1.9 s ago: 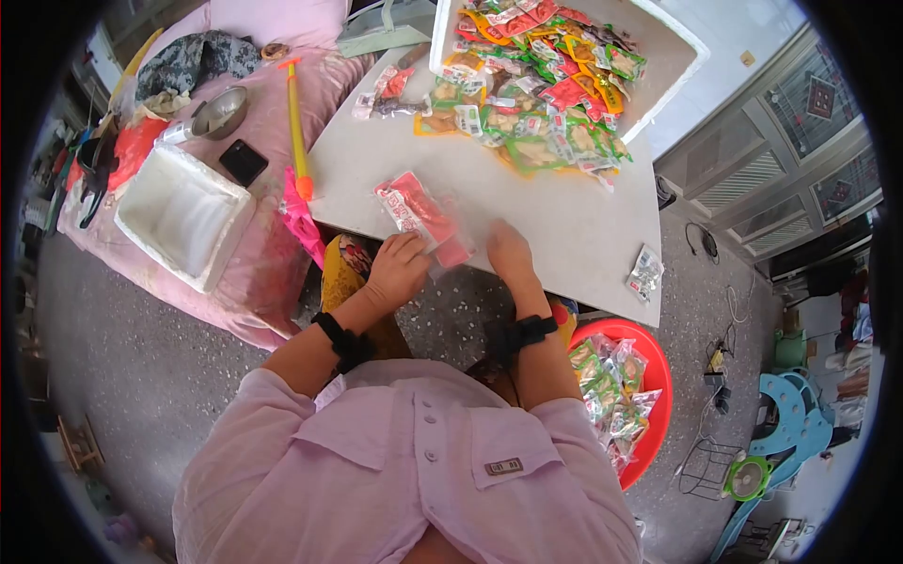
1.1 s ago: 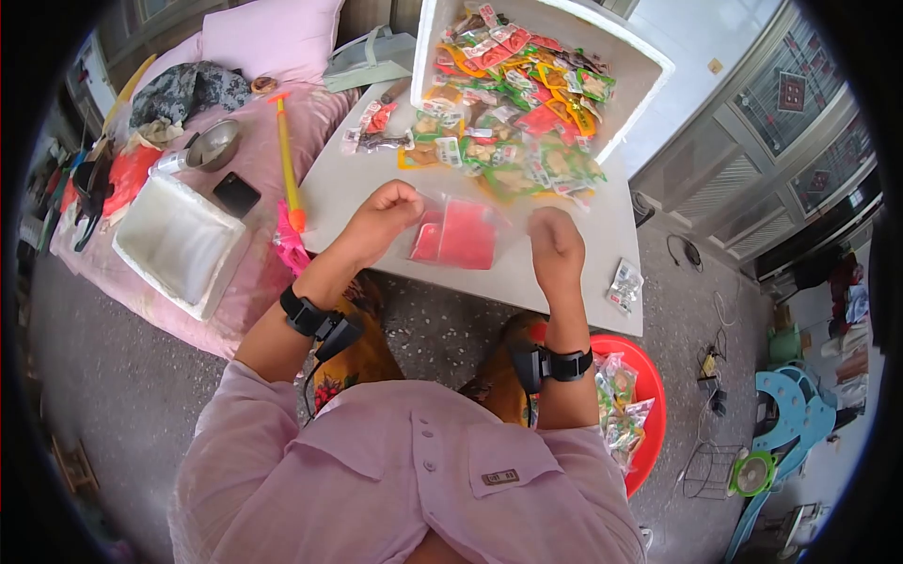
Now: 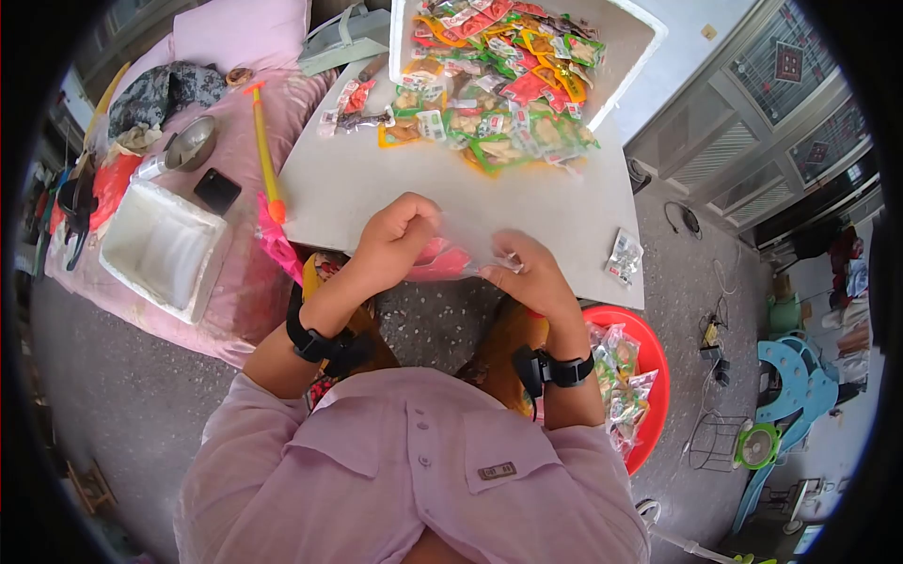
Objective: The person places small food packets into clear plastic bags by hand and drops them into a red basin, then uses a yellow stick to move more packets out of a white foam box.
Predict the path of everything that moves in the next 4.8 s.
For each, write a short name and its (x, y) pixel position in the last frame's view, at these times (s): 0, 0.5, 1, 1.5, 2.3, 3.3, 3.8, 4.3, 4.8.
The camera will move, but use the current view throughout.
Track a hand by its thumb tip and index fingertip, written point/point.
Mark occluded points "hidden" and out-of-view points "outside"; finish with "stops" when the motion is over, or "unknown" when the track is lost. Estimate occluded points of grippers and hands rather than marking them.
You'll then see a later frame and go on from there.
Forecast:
clear plastic bag with red packets: (449, 254) (487, 301) (627, 375) (595, 398) (587, 337) stops
yellow stick with orange ends: (265, 151) (265, 151) (265, 151) (265, 151) (265, 151) (278, 152) (418, 179) (550, 183) (541, 216)
pile of colorful small food packets: (494, 82) (494, 82) (494, 82) (494, 82) (494, 82) (494, 82) (494, 82) (501, 64) (494, 67)
left hand: (431, 224)/(435, 221) (429, 271)/(431, 270) (424, 319)/(426, 322) (404, 322)/(403, 323) (384, 293)/(385, 293) (319, 228)/(302, 206) (433, 344)/(426, 301) (338, 281)/(338, 270) (337, 279)/(336, 270)
right hand: (489, 268)/(497, 248) (522, 303)/(521, 297) (644, 385)/(643, 384) (619, 399)/(620, 402) (565, 351)/(564, 350) (498, 288)/(501, 280) (412, 278)/(428, 252) (539, 271)/(557, 247) (537, 309)/(556, 283)

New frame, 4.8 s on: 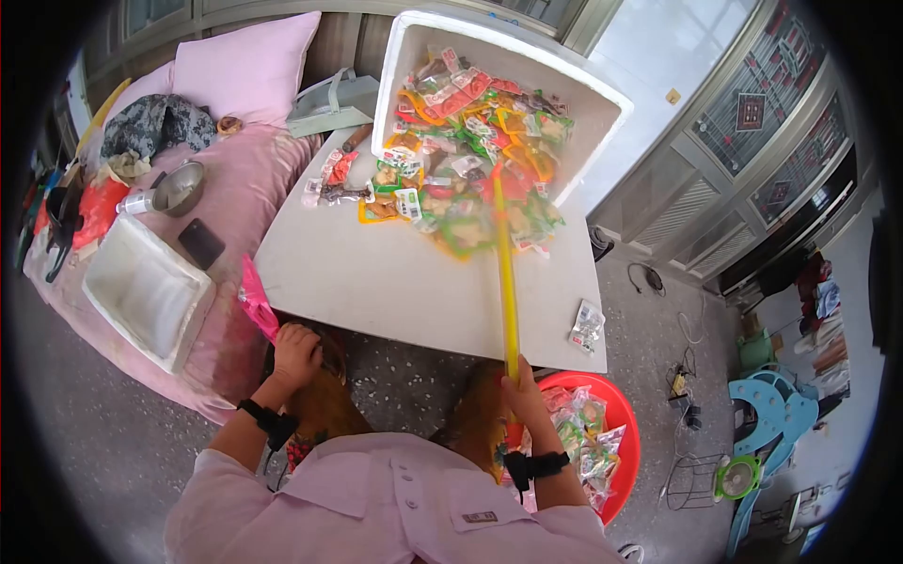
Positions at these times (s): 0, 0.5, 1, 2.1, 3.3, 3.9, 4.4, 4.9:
yellow stick with orange ends: (508, 293) (502, 338) (556, 316) (536, 246) (493, 231) (468, 171) (484, 235) (466, 193)
pile of colorful small food packets: (473, 158) (473, 182) (476, 188) (466, 190) stops
right hand: (505, 379)/(522, 355) (500, 442)/(515, 414) (537, 394)/(553, 374) (522, 326)/(536, 303) (498, 303)/(507, 281) (468, 216)/(473, 196) (488, 316)/(499, 295) (468, 248)/(473, 226)

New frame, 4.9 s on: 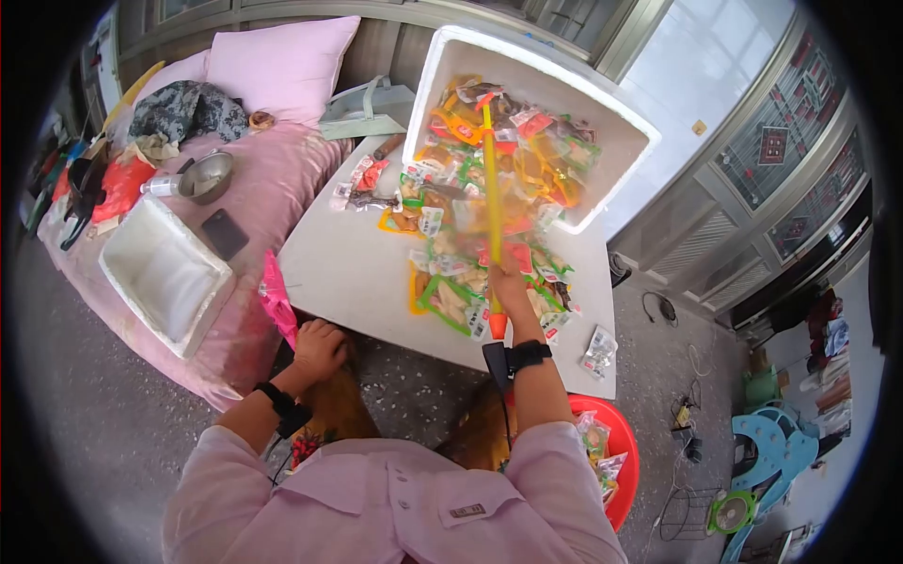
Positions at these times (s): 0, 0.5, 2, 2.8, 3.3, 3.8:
yellow stick with orange ends: (494, 211) (506, 240) (510, 288) (562, 262) (531, 316) (566, 233)
right hand: (492, 266)/(499, 245) (509, 323)/(518, 300) (512, 370)/(522, 348) (547, 314)/(558, 301) (514, 395)/(526, 376) (558, 277)/(563, 265)

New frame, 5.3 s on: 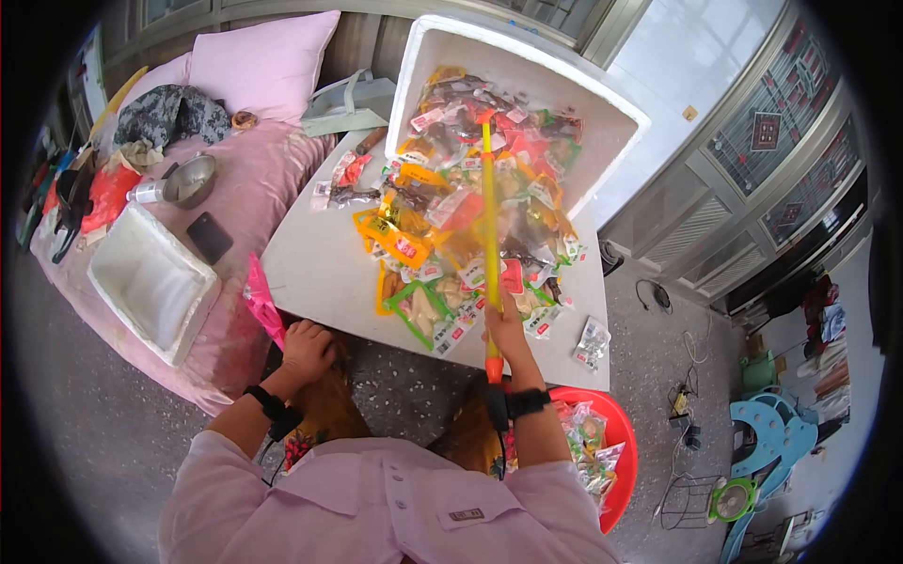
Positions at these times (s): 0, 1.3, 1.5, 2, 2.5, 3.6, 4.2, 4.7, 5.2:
yellow stick with orange ends: (491, 240) (491, 262) (491, 235) (481, 209) (493, 245) (505, 317) (502, 311) (567, 246) (568, 196)
large red-edged food pouch: hidden hidden hidden hidden hidden (435, 164) (429, 200) (432, 235) (432, 235)
right hand: (488, 308)/(495, 288) (496, 342)/(504, 319) (495, 308)/(502, 284) (480, 261)/(489, 239) (508, 304)/(509, 285) (535, 440)/(534, 406) (532, 413)/(531, 386) (565, 310)/(573, 291) (558, 225)/(565, 223)

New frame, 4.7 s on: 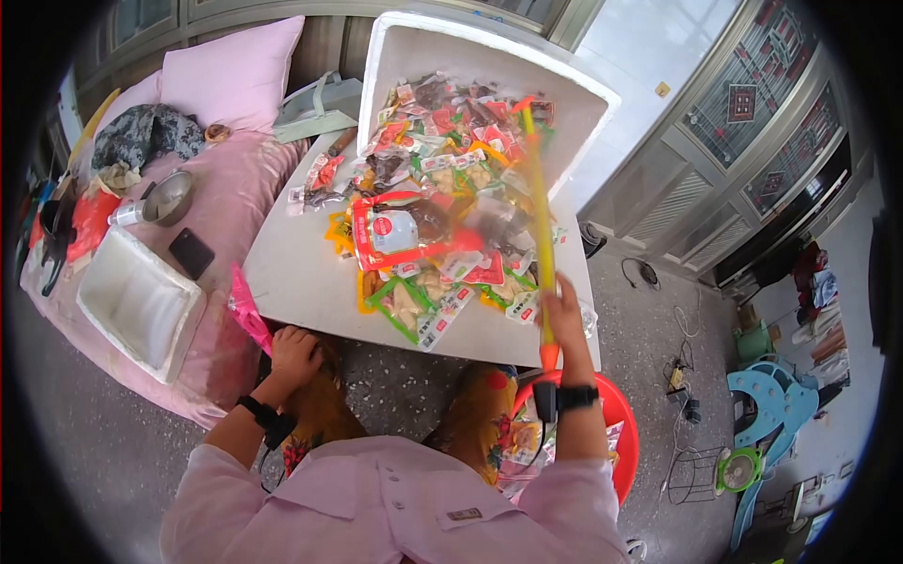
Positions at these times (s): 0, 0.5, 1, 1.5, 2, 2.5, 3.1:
yellow stick with orange ends: (543, 228) (541, 180) (543, 174) (554, 209) (531, 187) (527, 250) (522, 242)
right hand: (546, 293)/(554, 273) (534, 209)/(540, 206) (537, 203)/(546, 194) (554, 252)/(559, 242) (527, 209)/(530, 201) (533, 326)/(541, 308) (520, 294)/(527, 280)

